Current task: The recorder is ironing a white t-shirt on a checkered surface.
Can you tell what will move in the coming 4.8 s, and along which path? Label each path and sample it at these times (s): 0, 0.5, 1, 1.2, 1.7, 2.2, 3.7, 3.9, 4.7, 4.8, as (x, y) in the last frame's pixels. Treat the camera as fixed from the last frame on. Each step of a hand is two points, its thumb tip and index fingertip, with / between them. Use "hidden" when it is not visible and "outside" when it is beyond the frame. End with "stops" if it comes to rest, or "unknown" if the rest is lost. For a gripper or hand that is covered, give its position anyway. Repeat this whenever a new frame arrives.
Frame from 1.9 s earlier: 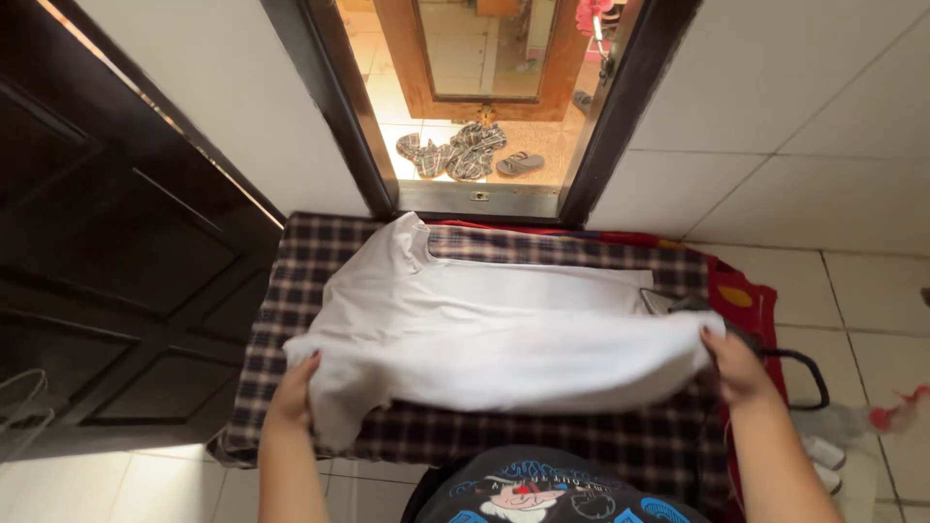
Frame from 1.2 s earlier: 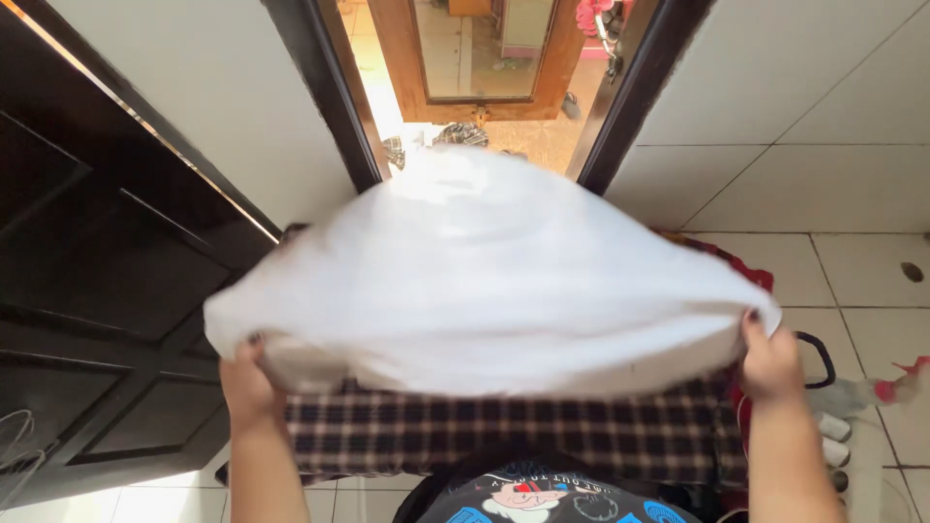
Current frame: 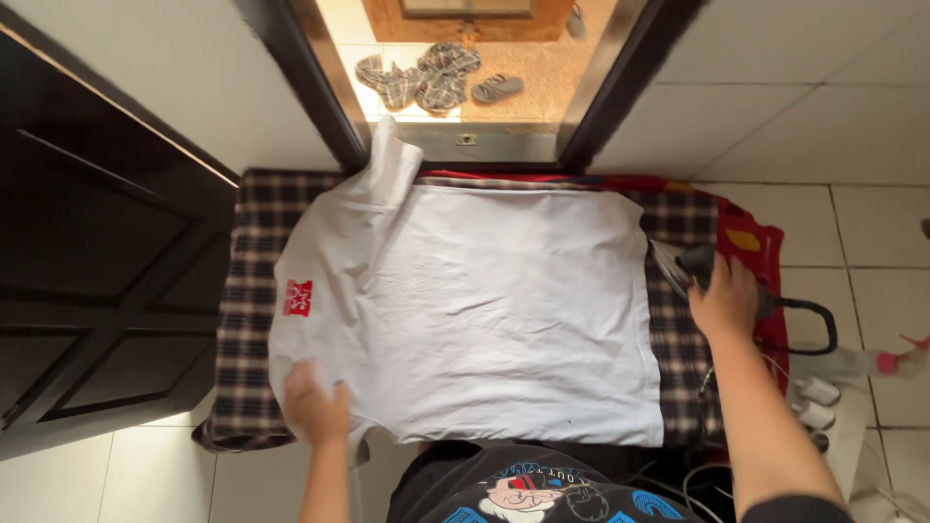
white t-shirt with red logo: (465, 312) (466, 300) (458, 275) (455, 263) (459, 258) (454, 242) (444, 295) stops
gray electric iron: (700, 276) (688, 330) (682, 319) (693, 305) (703, 297) (678, 282) (634, 209) (634, 271) (666, 228) (660, 240)
left hand: (340, 382)/(313, 360) (538, 311)/(547, 277) (615, 213)/(603, 185) (616, 215)/(603, 196) (631, 184)/(641, 178) (630, 185)/(636, 165) (517, 271)/(511, 234) (530, 278)/(525, 240) (550, 292)/(546, 254) (535, 298)/(528, 259)
right hand: (694, 286)/(718, 252) (654, 309)/(666, 296) (618, 341)/(631, 323) (626, 330)/(637, 315) (631, 324)/(644, 308) (614, 304)/(628, 297) (609, 223)/(624, 215) (608, 284)/(623, 272) (634, 237)/(650, 227) (626, 247)/(640, 236)

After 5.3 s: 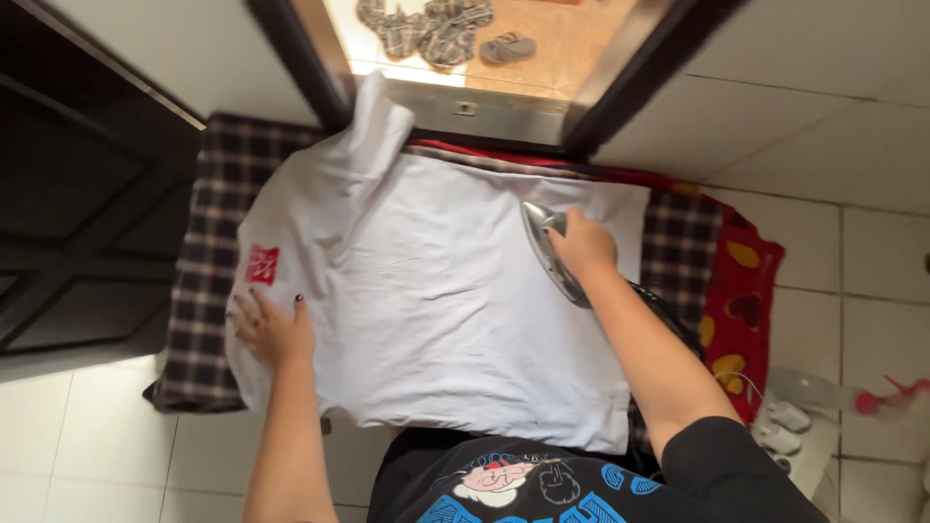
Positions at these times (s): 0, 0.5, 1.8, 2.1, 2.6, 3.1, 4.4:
white t-shirt with red logo: (436, 298) (441, 303) (442, 291) (438, 301) (438, 289) (435, 294) (421, 254)
gray electric iron: (559, 253) (490, 262) (380, 224) (324, 209) (373, 218) (373, 224) (278, 328)
left hand: (299, 299)/(248, 289) (278, 202)/(243, 193) (280, 189)/(274, 189) (270, 214)/(266, 218) (272, 317)/(293, 313) (264, 308)/(289, 300) (261, 365)/(263, 372)
right hand: (546, 234)/(565, 230) (476, 253)/(492, 244) (369, 218)/(381, 204) (306, 204)/(324, 189) (360, 206)/(384, 196) (359, 209)/(379, 195) (256, 343)/(263, 318)

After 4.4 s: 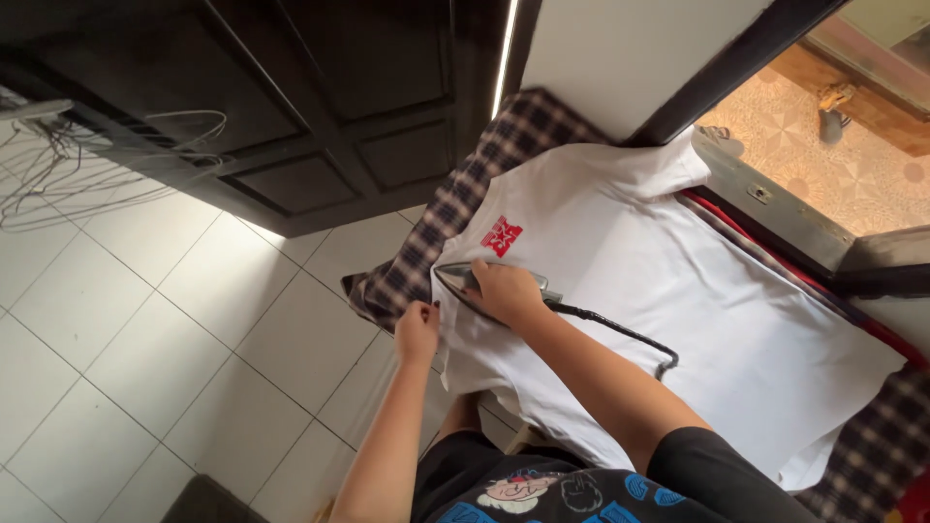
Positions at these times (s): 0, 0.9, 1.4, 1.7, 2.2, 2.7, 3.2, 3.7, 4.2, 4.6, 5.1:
white t-shirt with red logo: (639, 298) (637, 324) (640, 335) (635, 340) (645, 345) (645, 345) (645, 345) (645, 345) (645, 345) (637, 357) (629, 359)
gray electric iron: (490, 288) (506, 312) (627, 337) (592, 358) (625, 290) (746, 351) (749, 461) (699, 441) (798, 363) (711, 286) (701, 311)
left hand: (434, 306)/(429, 312) (424, 323)/(425, 328) (423, 322)/(421, 323) (428, 317)/(418, 316) (546, 280)/(550, 247) (542, 281)/(547, 248) (539, 286)/(546, 252) (618, 312)/(632, 277) (590, 212)/(590, 172) (538, 178)/(526, 177) (537, 176)/(526, 177)
right hand: (466, 290)/(481, 272) (487, 313)/(501, 300) (626, 322)/(636, 321) (572, 352)/(581, 348) (620, 278)/(631, 277) (748, 326)/(768, 338) (756, 440)/(770, 452) (682, 430)/(696, 424) (787, 349)/(806, 346) (690, 275)/(707, 271) (692, 300)/(704, 296)

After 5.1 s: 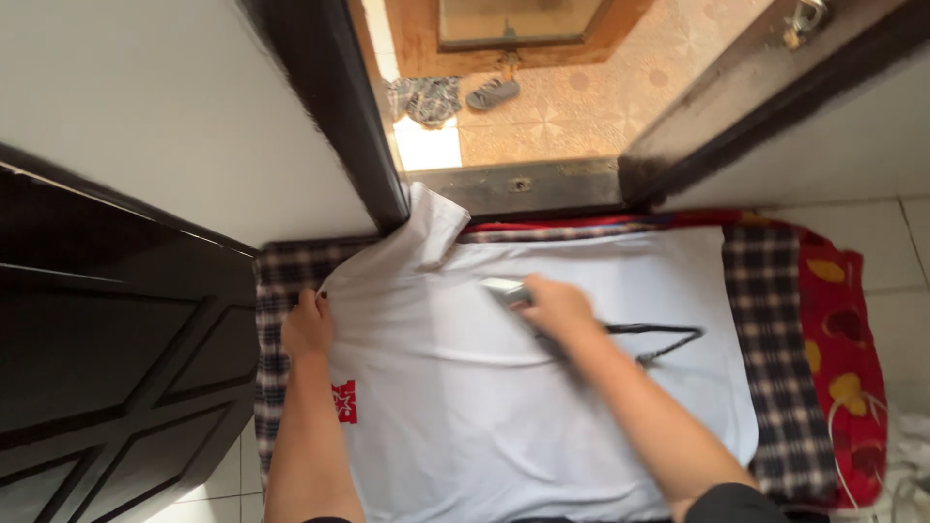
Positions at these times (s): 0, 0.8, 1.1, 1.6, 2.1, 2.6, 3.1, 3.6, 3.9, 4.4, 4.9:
gray electric iron: (532, 309) (463, 356) (541, 363) (506, 395) (726, 398) (626, 400) (639, 364) (756, 342) (809, 368) stops
left hand: (323, 295)/(315, 301) (306, 367)/(296, 374) (304, 367)/(301, 376) (300, 363)/(296, 372) (434, 394)/(416, 370) (530, 360)/(509, 329) (528, 365)/(506, 329) stops
right hand: (518, 306)/(526, 291) (445, 359)/(456, 345) (526, 357)/(545, 347) (499, 405)/(506, 388) (734, 378)/(756, 376) (625, 404)/(629, 398) (637, 367)/(647, 355) (776, 324)/(796, 313) (652, 321)/(653, 303) (634, 303)/(639, 301) (601, 269)/(603, 279)

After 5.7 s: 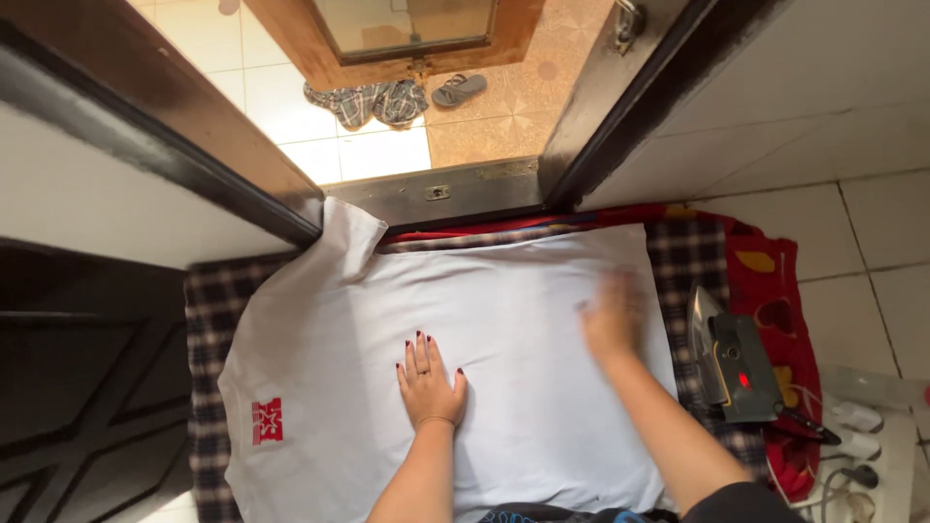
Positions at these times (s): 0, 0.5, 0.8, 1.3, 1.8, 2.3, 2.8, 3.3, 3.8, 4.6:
white t-shirt with red logo: (458, 378) (458, 378) (458, 378) (458, 378) (458, 378) (458, 378) (477, 381) (474, 362) (471, 364) (466, 370)
gray electric iron: (732, 360) (732, 360) (719, 348) (602, 369) (597, 426) (761, 372) (761, 372) (760, 372) (759, 372) (593, 456)
left hand: (458, 374)/(429, 341) (459, 373)/(428, 338) (454, 374)/(425, 339) (453, 377)/(424, 343) (455, 374)/(424, 341) (327, 483)/(260, 497) outside/(338, 516) (220, 463)/(229, 443) (347, 506)/(332, 506) (324, 506)/(312, 507)
right hand: (575, 312)/(598, 279) (579, 320)/(590, 281) (720, 325)/(741, 296) (590, 363)/(592, 350) (576, 431)/(584, 412) (681, 425)/(689, 391) (686, 450)/(675, 451) (752, 357)/(734, 341) (728, 406)/(741, 379) (570, 485)/(592, 462)

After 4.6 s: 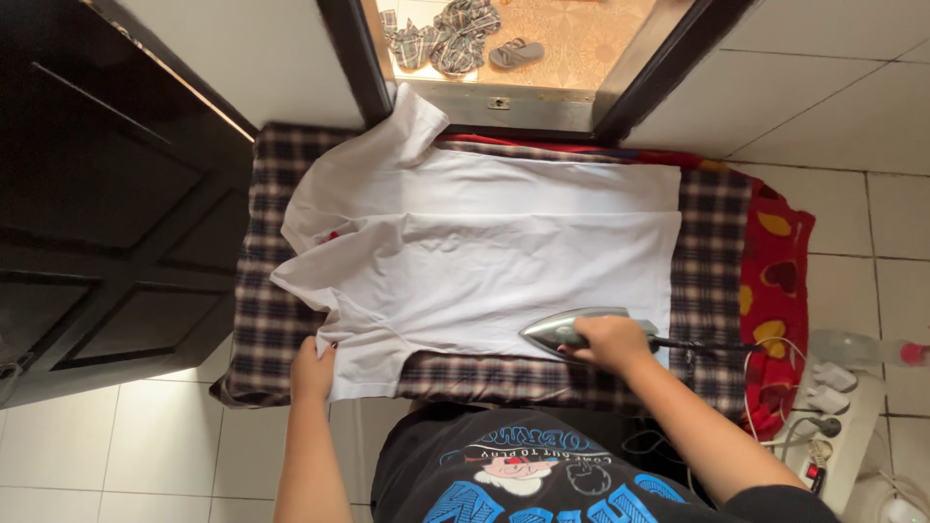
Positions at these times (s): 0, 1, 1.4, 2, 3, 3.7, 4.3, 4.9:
gray electric iron: (584, 336) (487, 328) (488, 258) (447, 267) (584, 273) (639, 314) (634, 343) (752, 321)
left hand: (333, 345)/(321, 347) (380, 288)/(374, 256) (376, 282)/(374, 248) (374, 257)/(368, 218) (412, 271)/(398, 227) (479, 308)/(473, 267) (515, 328)/(511, 289) (372, 336)/(310, 335)
right hand: (561, 350)/(584, 335) (467, 338)/(480, 320) (469, 247)/(495, 244) (428, 255)/(448, 249) (576, 251)/(596, 256) (636, 304)/(655, 310) (627, 362)/(635, 345) (679, 327)/(689, 311)

